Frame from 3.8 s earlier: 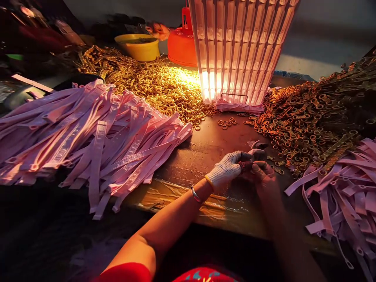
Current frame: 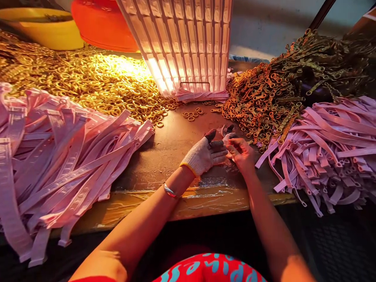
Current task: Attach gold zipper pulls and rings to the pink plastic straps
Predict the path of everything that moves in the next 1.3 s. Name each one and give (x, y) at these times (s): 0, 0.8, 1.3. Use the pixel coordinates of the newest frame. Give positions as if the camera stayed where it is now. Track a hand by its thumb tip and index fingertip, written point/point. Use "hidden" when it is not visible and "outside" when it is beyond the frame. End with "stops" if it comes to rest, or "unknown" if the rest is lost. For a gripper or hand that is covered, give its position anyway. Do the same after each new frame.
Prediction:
left hand: (215, 134)/(222, 143) (224, 139)/(232, 148) (216, 134)/(236, 144)
right hand: (229, 146)/(229, 142) (233, 149)/(232, 148) (239, 145)/(239, 144)

